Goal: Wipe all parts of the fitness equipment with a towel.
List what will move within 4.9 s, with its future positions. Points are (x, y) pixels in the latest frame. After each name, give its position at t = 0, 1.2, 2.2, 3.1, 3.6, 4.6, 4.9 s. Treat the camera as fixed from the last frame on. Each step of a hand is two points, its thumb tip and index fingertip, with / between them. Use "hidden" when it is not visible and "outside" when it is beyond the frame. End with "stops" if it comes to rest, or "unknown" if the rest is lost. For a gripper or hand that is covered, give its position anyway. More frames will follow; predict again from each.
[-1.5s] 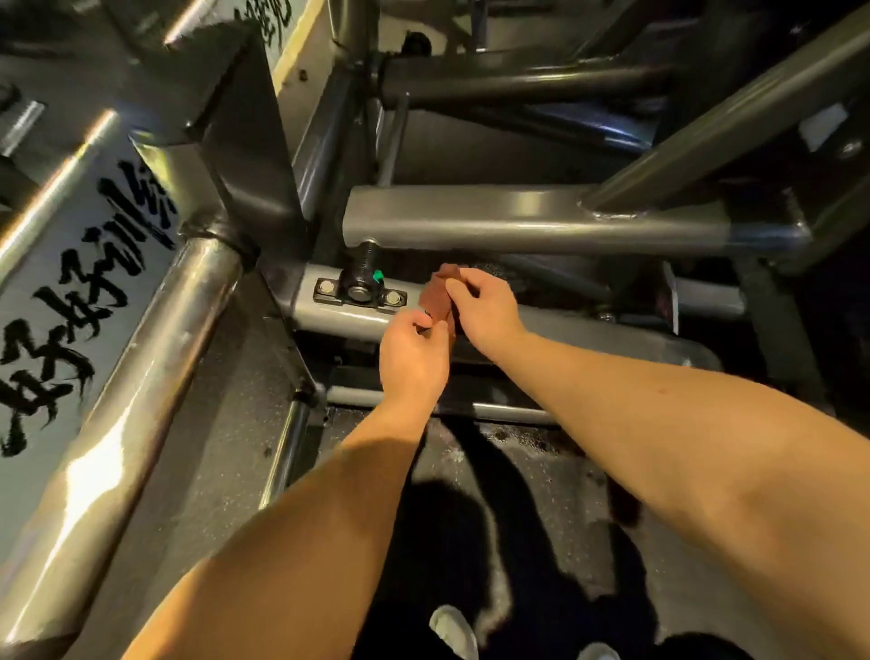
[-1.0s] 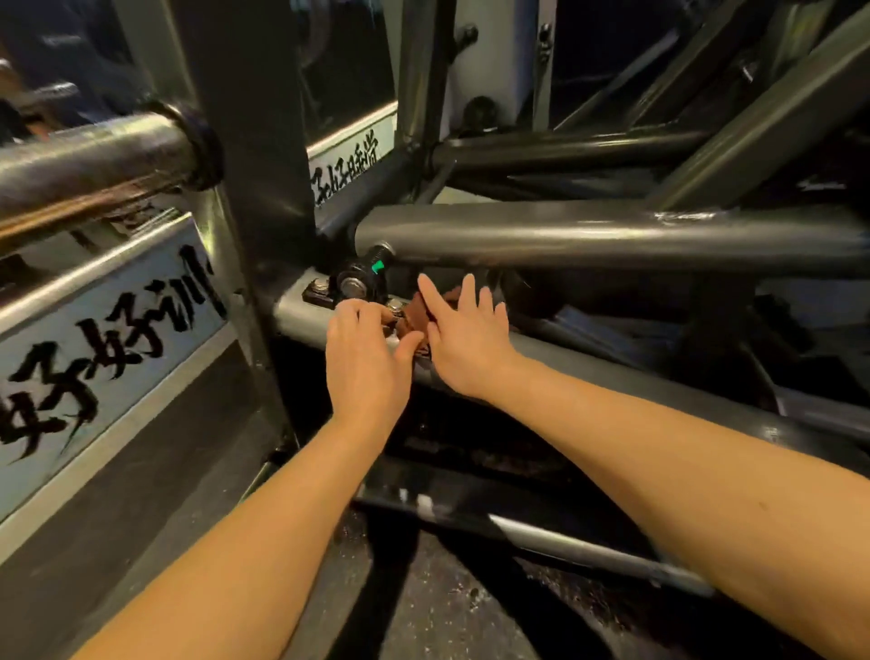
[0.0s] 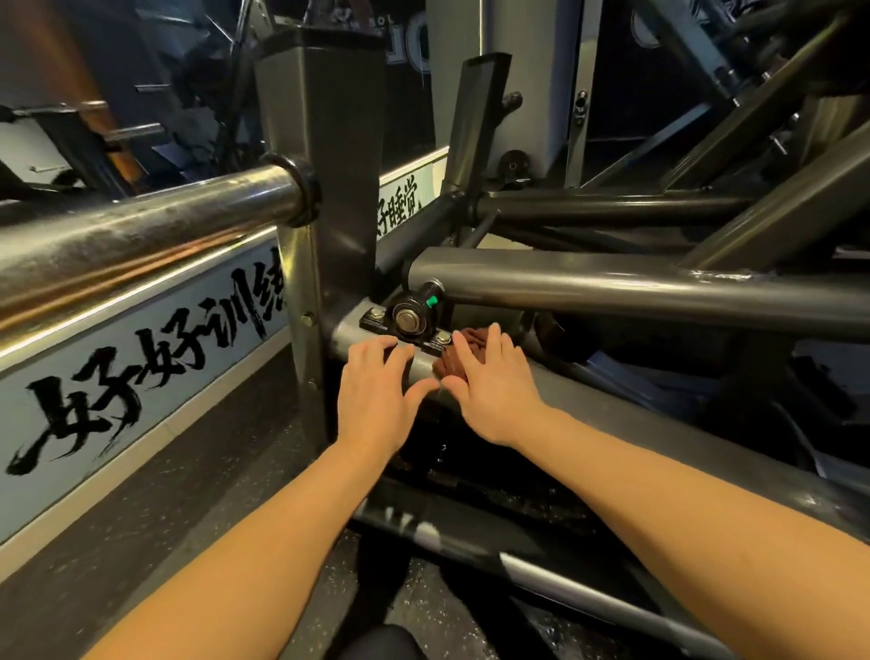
brown towel: (459, 354) (379, 366) (373, 357) (556, 390) (505, 367) (377, 135) (343, 213)
left hand: (432, 379)/(406, 345) (322, 312)/(311, 319) (317, 322)/(304, 329) (424, 375)/(364, 328) (436, 377)/(402, 351) (309, 260)/(308, 250) (312, 284)/(304, 259)
right hand: (451, 376)/(459, 330) (395, 409)/(374, 380) (408, 399)/(372, 381) (548, 411)/(551, 376) (513, 386)/(512, 357) (386, 94)/(365, 97) (335, 204)/(319, 218)

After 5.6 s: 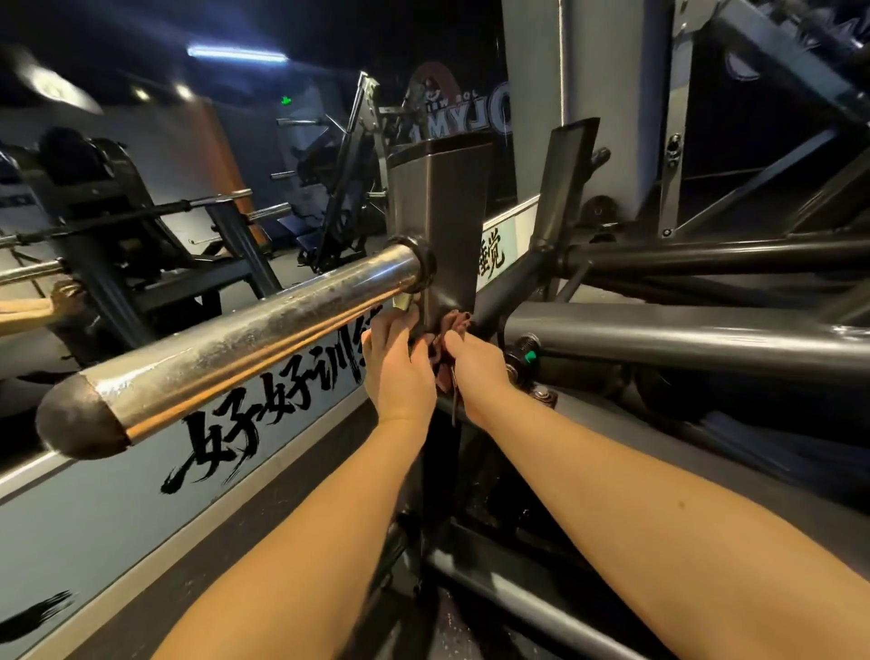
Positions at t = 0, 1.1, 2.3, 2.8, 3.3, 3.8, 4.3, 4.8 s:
brown towel: (447, 347) (635, 459) (638, 468) (836, 552) (670, 441) (773, 500) outside outside
left hand: (420, 338)/(418, 321) (566, 448)/(552, 418) (574, 454)/(583, 435) (622, 458)/(615, 444) (620, 462)/(614, 442) (618, 461)/(614, 444) (744, 511)/(727, 492) (797, 528)/(772, 500)
right hand: (444, 336)/(437, 341) (652, 465)/(654, 422) (623, 506)/(624, 442) (828, 554)/(827, 510) (686, 440)/(684, 439) (773, 514)/(774, 480) outside outside

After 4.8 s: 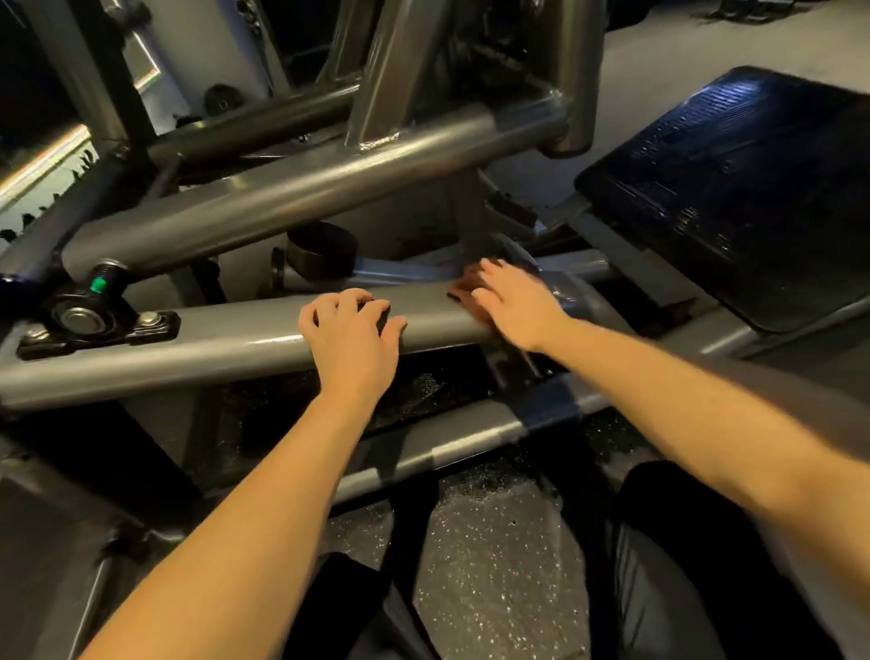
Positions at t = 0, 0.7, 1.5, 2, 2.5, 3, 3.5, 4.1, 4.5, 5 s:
brown towel: (472, 288) (487, 269) (525, 304) (537, 303) (521, 367) (534, 469) (528, 471) (558, 381) (500, 306) (496, 297)
left hand: (394, 313)/(380, 303) (395, 313)/(381, 301) (394, 314)/(380, 301) (383, 318)/(379, 301) (470, 371)/(464, 349) (503, 442)/(500, 467) (505, 434)/(488, 451) (556, 360)/(565, 365) (472, 304)/(445, 281) (469, 319)/(441, 298)
right hand: (486, 288)/(485, 269) (495, 267)/(504, 274) (503, 332)/(512, 289) (542, 312)/(540, 287) (537, 335)/(517, 342) (524, 419)/(515, 440) (567, 469)/(555, 460) (573, 356)/(551, 342) (507, 317)/(497, 288) (499, 296)/(493, 273)

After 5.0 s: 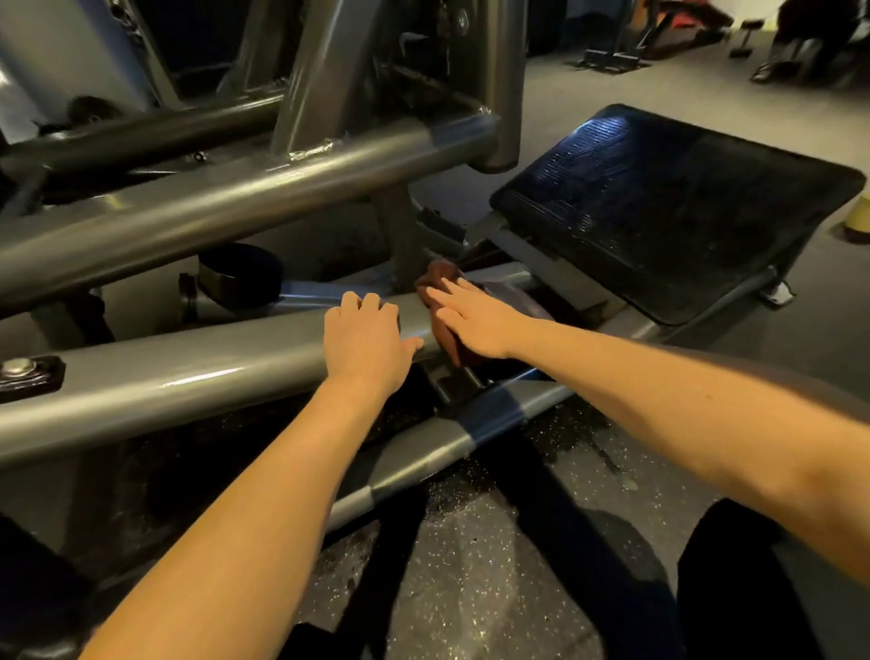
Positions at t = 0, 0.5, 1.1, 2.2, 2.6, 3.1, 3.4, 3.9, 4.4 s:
brown towel: (444, 310) (490, 313) (377, 316) (478, 314) (548, 333) (550, 339) (568, 342) (546, 312) (558, 335)
left hand: (422, 335)/(389, 315) (418, 334)/(386, 312) (351, 318)/(350, 323) (477, 309)/(460, 293) (483, 313)/(478, 298) (537, 309)/(517, 292) (539, 309)/(523, 290) (552, 309)/(531, 290) (563, 327)/(542, 302)
right hand: (449, 308)/(438, 287) (479, 303)/(475, 279) (376, 316)/(356, 294) (487, 312)/(461, 292) (559, 320)/(545, 298) (567, 337)/(557, 313) (567, 338)/(557, 319) (551, 306)/(533, 307) (564, 334)/(552, 314)

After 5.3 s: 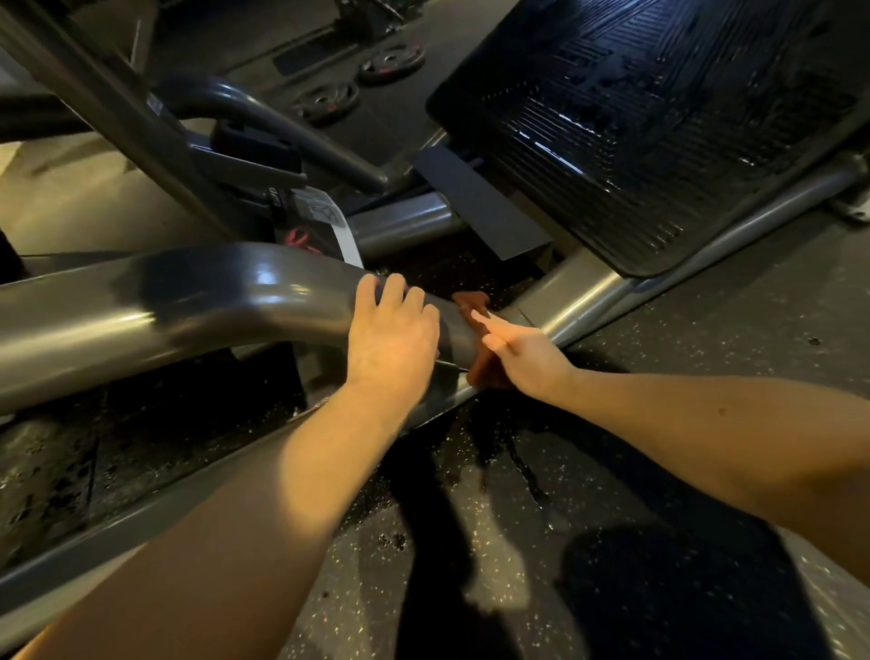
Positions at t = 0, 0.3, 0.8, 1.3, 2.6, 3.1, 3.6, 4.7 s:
brown towel: (481, 340) (517, 318) (522, 326) (492, 335) hidden (354, 347) (198, 323) outside
left hand: (432, 346)/(421, 313) (432, 353)/(427, 316) (431, 353)/(426, 315) (395, 329)/(385, 297) (128, 363)/(128, 300) (20, 394)/outside outside outside
right hand: (492, 342)/(474, 314) (540, 342)/(516, 307) (551, 349)/(528, 314) (467, 297)/(466, 321) unknown

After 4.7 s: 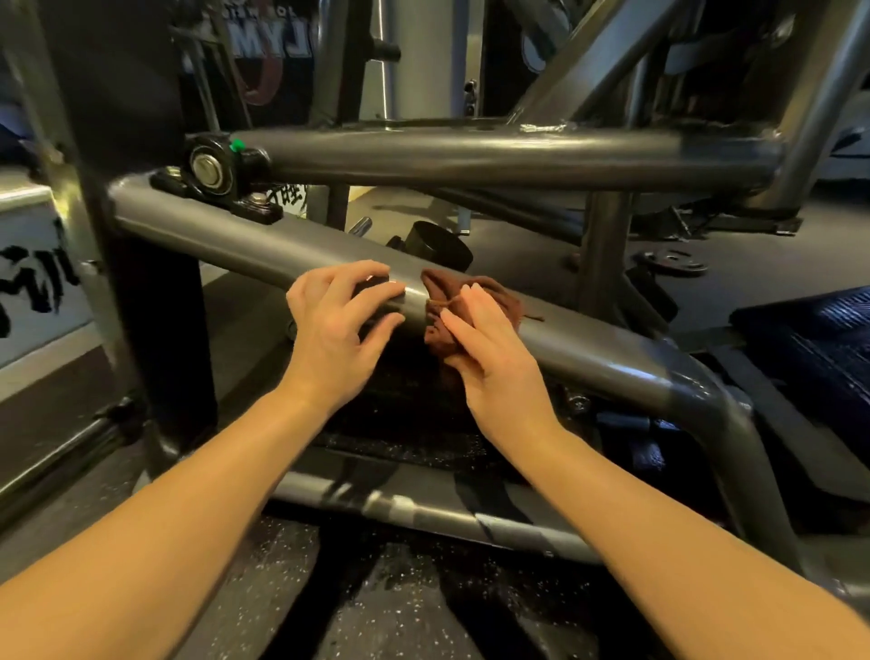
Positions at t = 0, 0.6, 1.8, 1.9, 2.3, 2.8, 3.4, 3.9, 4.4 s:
brown towel: (459, 308) (442, 345) (360, 310) (427, 337) (412, 327) (294, 287) (142, 229) (324, 302) (409, 259)
left hand: (397, 316)/(397, 286) (441, 355)/(428, 312) (360, 304)/(349, 303) (423, 330)/(413, 332) (417, 317)/(405, 326) (295, 279)/(281, 287) (147, 220)/(128, 219) (333, 295)/(305, 293) (350, 271)/(368, 260)
right hand: (459, 360)/(450, 310) (463, 366)/(448, 291) (481, 364)/(468, 311) (491, 364)/(473, 313) (509, 366)/(483, 317) (448, 337)/(447, 289) (351, 289)/(358, 249) (389, 281)/(379, 245) (425, 238)/(398, 226)

